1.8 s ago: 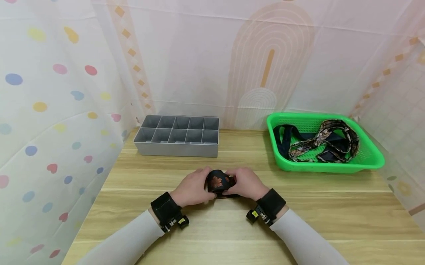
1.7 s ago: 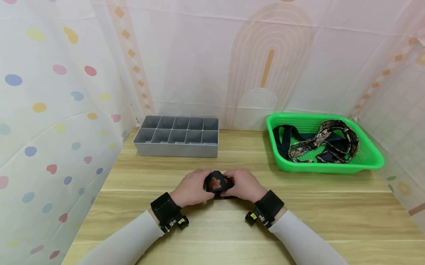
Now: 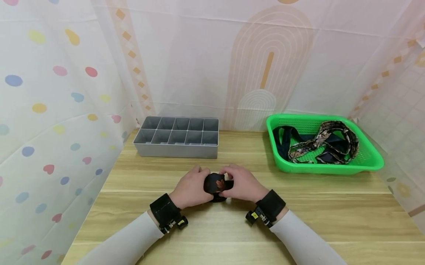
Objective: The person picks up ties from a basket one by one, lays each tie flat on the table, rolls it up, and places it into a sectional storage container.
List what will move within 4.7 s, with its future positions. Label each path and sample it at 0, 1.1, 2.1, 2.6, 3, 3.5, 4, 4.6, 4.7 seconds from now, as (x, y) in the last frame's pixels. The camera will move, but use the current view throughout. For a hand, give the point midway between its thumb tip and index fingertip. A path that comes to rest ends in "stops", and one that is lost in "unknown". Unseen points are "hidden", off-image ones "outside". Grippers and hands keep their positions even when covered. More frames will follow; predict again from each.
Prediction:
dark tie with orange flowers: (216, 184) (221, 182) (211, 176) (214, 176) (216, 174) (218, 162) (208, 122) stops
left hand: (202, 187) (208, 176) (199, 167) (200, 168) (203, 168) (205, 155) (195, 118) (198, 118) (198, 117)
right hand: (209, 185) (217, 186) (212, 172) (213, 170) (214, 169) (218, 163) (208, 149) (202, 153) (202, 153)

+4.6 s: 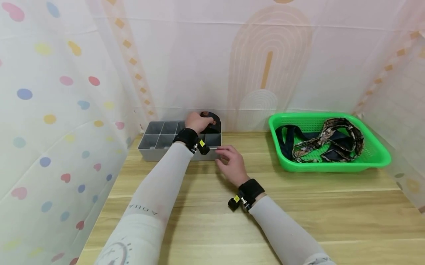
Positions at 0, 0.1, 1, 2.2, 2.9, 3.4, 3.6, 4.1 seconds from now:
left hand: (200, 121) (201, 120) (206, 125) (201, 149) (206, 150) (257, 153) (264, 151) (268, 154)
right hand: (206, 155) (206, 156) (207, 156) (210, 154) (264, 135) (279, 147) (277, 151) (279, 157)

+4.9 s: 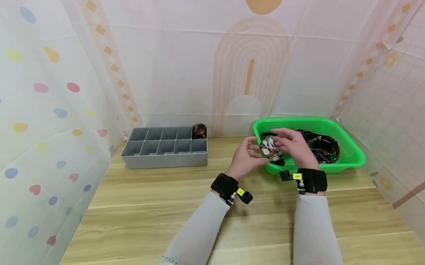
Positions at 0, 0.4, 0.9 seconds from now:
beige patterned tie: (292, 144) (291, 141) (274, 142)
left hand: (253, 149) (250, 146) (235, 140)
right hand: (263, 134) (258, 135) (255, 138)

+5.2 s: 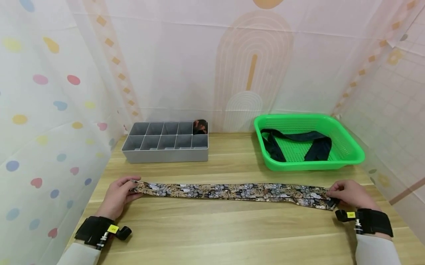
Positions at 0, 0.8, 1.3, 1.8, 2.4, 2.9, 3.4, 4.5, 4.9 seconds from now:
beige patterned tie: (234, 191) (237, 191) (246, 191) (249, 192) (250, 192) (251, 192) (251, 193) (259, 192) (260, 192)
left hand: (132, 179) (136, 181) (143, 185) (146, 187) (146, 188) (147, 188) (146, 186) (164, 193) (166, 194)
right hand: (317, 193) (322, 198) (331, 192) (287, 169) (165, 193) (169, 194) (168, 193) (177, 187) (182, 190)

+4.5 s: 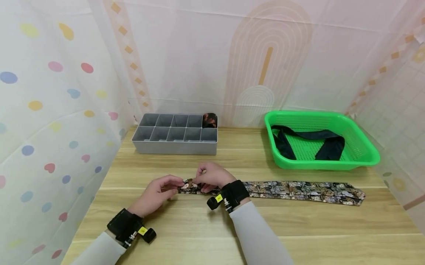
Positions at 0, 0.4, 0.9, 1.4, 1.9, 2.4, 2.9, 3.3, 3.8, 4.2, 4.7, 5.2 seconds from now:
beige patterned tie: (267, 190) (268, 190) (269, 189) (273, 189) (275, 189) (275, 189) (278, 190) stops
left hand: (172, 185) (174, 186) (180, 181) (185, 176) (191, 179) (189, 179) (200, 180) (206, 182) (205, 188) stops
right hand: (185, 180) (190, 183) (191, 183) (193, 183) (194, 180) (197, 183) (206, 182) (209, 184) stops

